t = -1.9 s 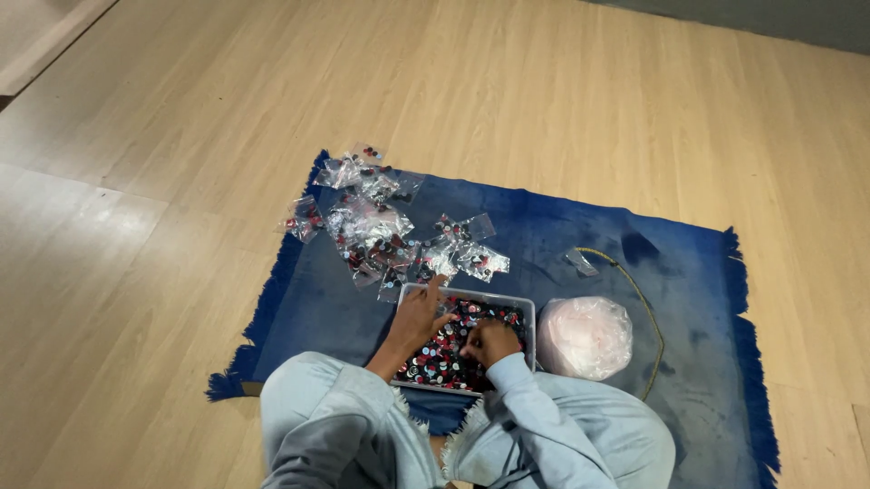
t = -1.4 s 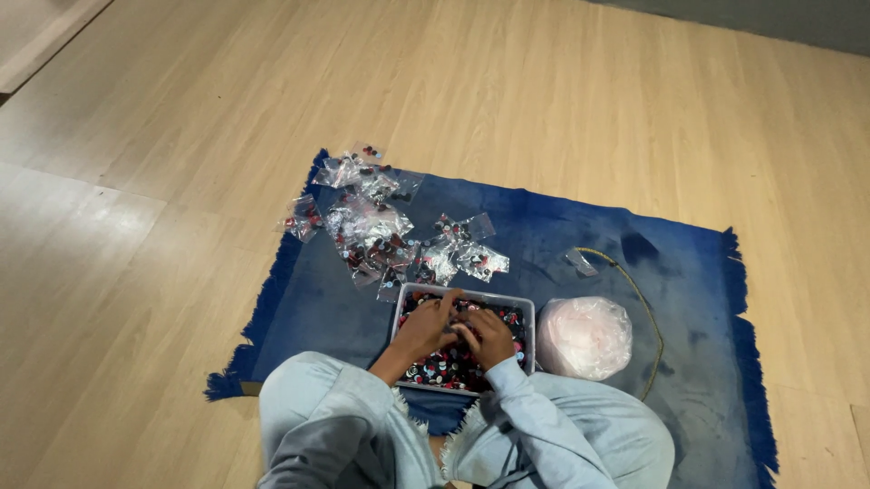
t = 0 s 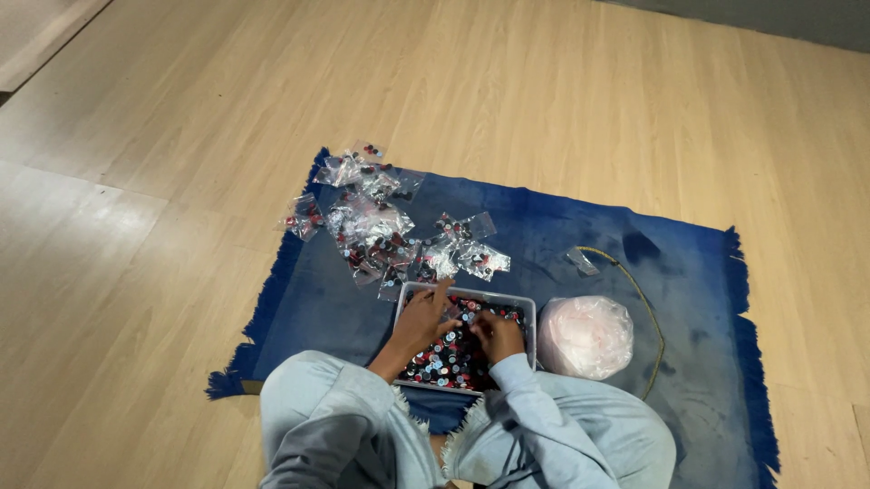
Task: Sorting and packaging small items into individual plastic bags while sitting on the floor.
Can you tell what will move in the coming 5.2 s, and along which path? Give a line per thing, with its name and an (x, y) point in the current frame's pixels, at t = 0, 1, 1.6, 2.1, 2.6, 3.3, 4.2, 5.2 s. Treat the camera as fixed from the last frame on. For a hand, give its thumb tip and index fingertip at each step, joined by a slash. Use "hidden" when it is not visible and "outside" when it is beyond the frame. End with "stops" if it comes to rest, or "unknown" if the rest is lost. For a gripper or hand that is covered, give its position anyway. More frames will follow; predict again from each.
small clear plastic bag: (459, 312) (444, 300) (443, 298) (457, 312) (445, 300) (445, 301) (458, 318) (439, 298)
left hand: (458, 326)/(452, 281) (455, 311)/(446, 276) (454, 310)/(443, 272) (460, 330)/(455, 282) (454, 314)/(444, 270) (454, 313)/(445, 269) (462, 337)/(462, 288) (453, 306)/(437, 262)
right hand: (473, 330)/(473, 322) (438, 377)/(430, 368) (466, 342)/(465, 340) (470, 309)/(470, 306) (471, 337)/(476, 326) (461, 337)/(464, 332) (476, 309)/(473, 307) (431, 358)/(424, 344)

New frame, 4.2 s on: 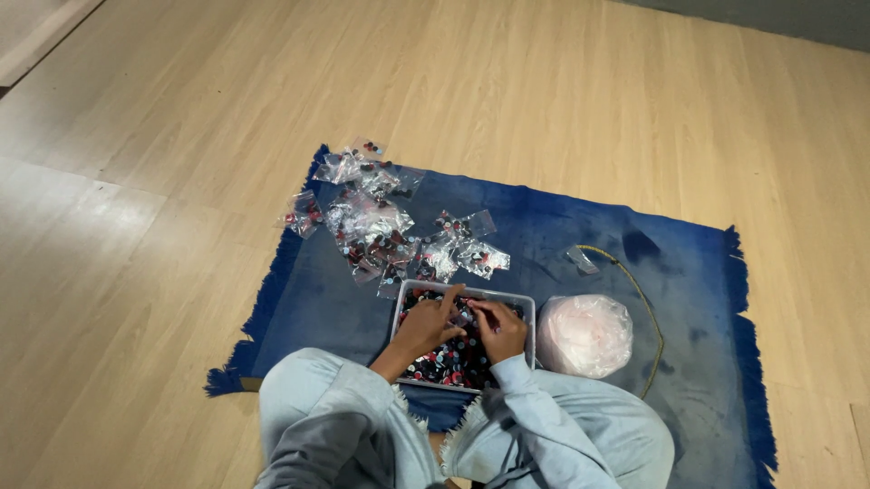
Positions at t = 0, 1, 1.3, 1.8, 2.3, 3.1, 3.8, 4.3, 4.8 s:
small clear plastic bag: (458, 316) (439, 297) (440, 298) (446, 302) (453, 309) (445, 302) (459, 312) (433, 291) (435, 292)
left hand: (461, 335)/(462, 287) (452, 305)/(437, 261) (452, 306)/(437, 264) (455, 312)/(445, 268) (458, 324)/(453, 276) (455, 311)/(444, 269) (454, 330)/(461, 284) (444, 302)/(428, 256) (444, 303)/(431, 258)
right hand: (476, 307)/(472, 306) (431, 357)/(423, 343) (448, 371)/(447, 361) (471, 316)/(474, 316) (473, 308)/(481, 292) (451, 344)/(456, 341) (461, 317)/(465, 312) (421, 371)/(407, 368) (483, 345)/(481, 338)

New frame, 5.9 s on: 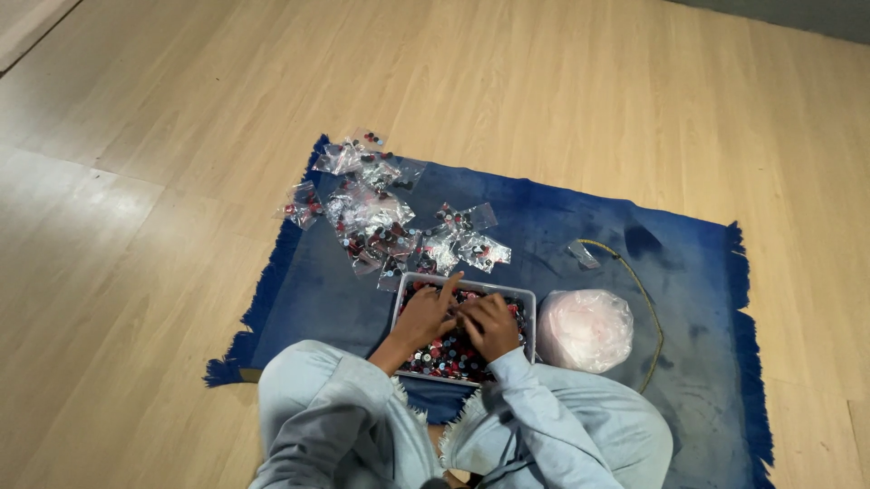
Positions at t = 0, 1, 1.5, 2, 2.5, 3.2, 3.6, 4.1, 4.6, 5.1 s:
small clear plastic bag: (455, 308) (448, 299) (449, 299) (454, 303) (461, 307) (445, 296) (444, 296) (457, 310) (439, 287) (439, 287)
left hand: (453, 323)/(459, 274) (457, 310)/(450, 263) (458, 310)/(448, 262) (459, 315)/(454, 266) (460, 323)/(460, 273) (456, 306)/(445, 259) (457, 306)/(445, 260) (457, 331)/(464, 279) (452, 294)/(435, 251) (451, 293)/(436, 252)
right hand: (461, 313)/(459, 309) (459, 320)/(462, 313) (463, 318)/(461, 312) (464, 324)/(462, 317) (471, 306)/(478, 296) (432, 359)/(431, 322) (459, 350)/(459, 348) (462, 314)/(465, 313) (425, 355)/(422, 334) (463, 345)/(465, 340)

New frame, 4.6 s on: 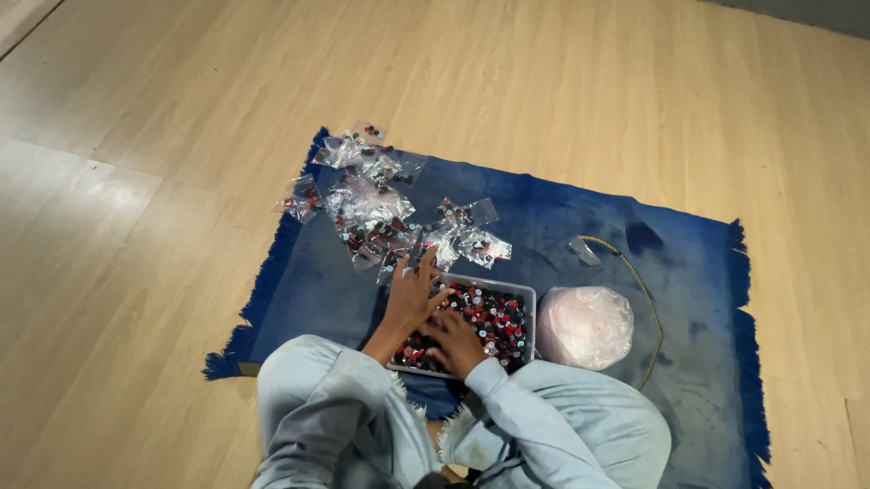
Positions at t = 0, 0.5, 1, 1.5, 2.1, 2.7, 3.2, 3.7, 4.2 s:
small clear plastic bag: (439, 283) (439, 283) (453, 296) (450, 293) (438, 276) (458, 294) (452, 289) (443, 284) (456, 301)
left hand: (452, 290)/(435, 247) (451, 289)/(436, 248) (460, 307)/(454, 257) (461, 303)/(449, 255) (455, 281)/(435, 245) (462, 305)/(453, 257) (457, 295)/(446, 251) (452, 289)/(439, 247) (457, 313)/(460, 260)
right hand: (424, 351)/(421, 329) (463, 341)/(464, 336) (468, 300)/(475, 302) (483, 311)/(500, 294) (450, 323)/(450, 320) (475, 297)/(472, 282) (463, 303)/(469, 294) (464, 337)/(463, 336) (465, 304)/(467, 298)

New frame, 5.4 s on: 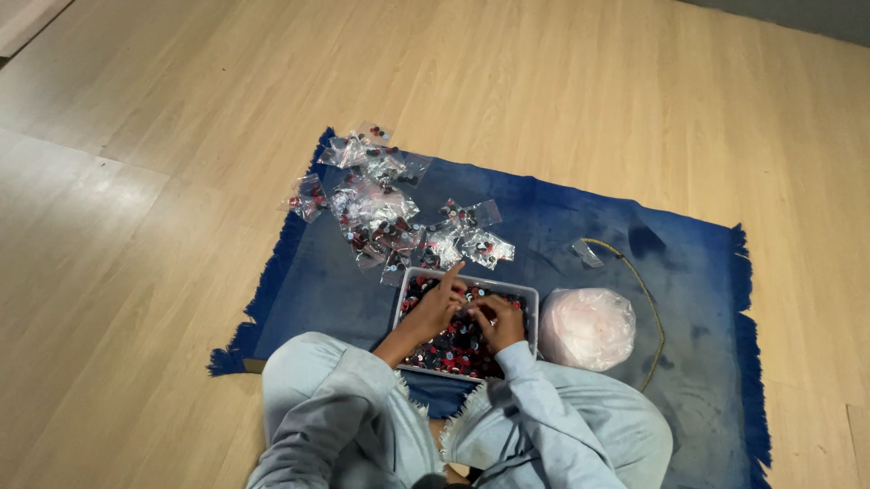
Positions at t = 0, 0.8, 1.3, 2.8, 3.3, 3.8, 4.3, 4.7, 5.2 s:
small clear plastic bag: (462, 304) (469, 305) (469, 297) (402, 239) stops
small clear plastic bag: hidden hidden hidden (633, 297) (488, 302) (481, 293) (478, 290) (463, 297) (456, 292)
left hand: (454, 306)/(462, 262) (468, 308)/(467, 285) (472, 306)/(467, 280) (412, 249)/(380, 241) (480, 303)/(478, 292) (472, 285)/(467, 281) (468, 288)/(465, 278) (465, 284)/(453, 284) (474, 296)/(457, 279)
right hand: (468, 311)/(469, 302) (472, 304)/(473, 303) (476, 299)/(478, 297) (619, 285)/(635, 281) (492, 307)/(496, 283) (498, 297)/(499, 292) (482, 304)/(494, 290) (473, 333)/(474, 317) (486, 307)/(485, 300)

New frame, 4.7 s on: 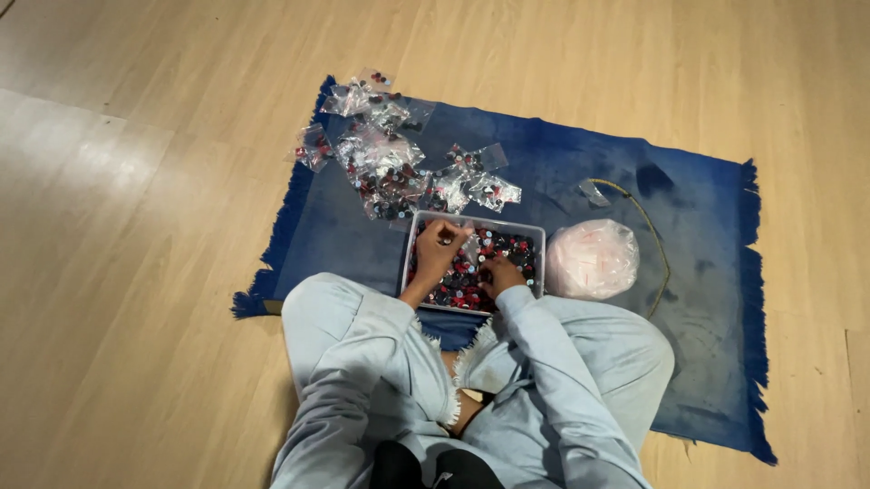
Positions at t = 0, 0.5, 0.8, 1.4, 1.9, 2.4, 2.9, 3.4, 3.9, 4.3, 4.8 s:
small clear plastic bag: (469, 246) (462, 241) (469, 247) (476, 256) (467, 243) (469, 243) (470, 244) (469, 246) (450, 267) (471, 264) (449, 244)
left hand: (471, 233)/(459, 234) (480, 245)/(462, 228) (479, 256)/(469, 234) (486, 268)/(482, 240) (481, 252)/(472, 231) (483, 252)/(473, 229) (482, 253)/(473, 231) (475, 254)/(471, 234) (457, 279)/(452, 255) (479, 275)/(477, 248) (459, 245)/(447, 229)
right hand: (480, 284)/(481, 269) (492, 258)/(491, 251) (487, 243)/(491, 238) (480, 259)/(480, 250) (488, 280)/(489, 269) (493, 253)/(495, 250) (501, 247)/(504, 241) (470, 293)/(467, 283) (496, 268)/(498, 261) (485, 254)/(491, 250) (475, 262)/(483, 251)

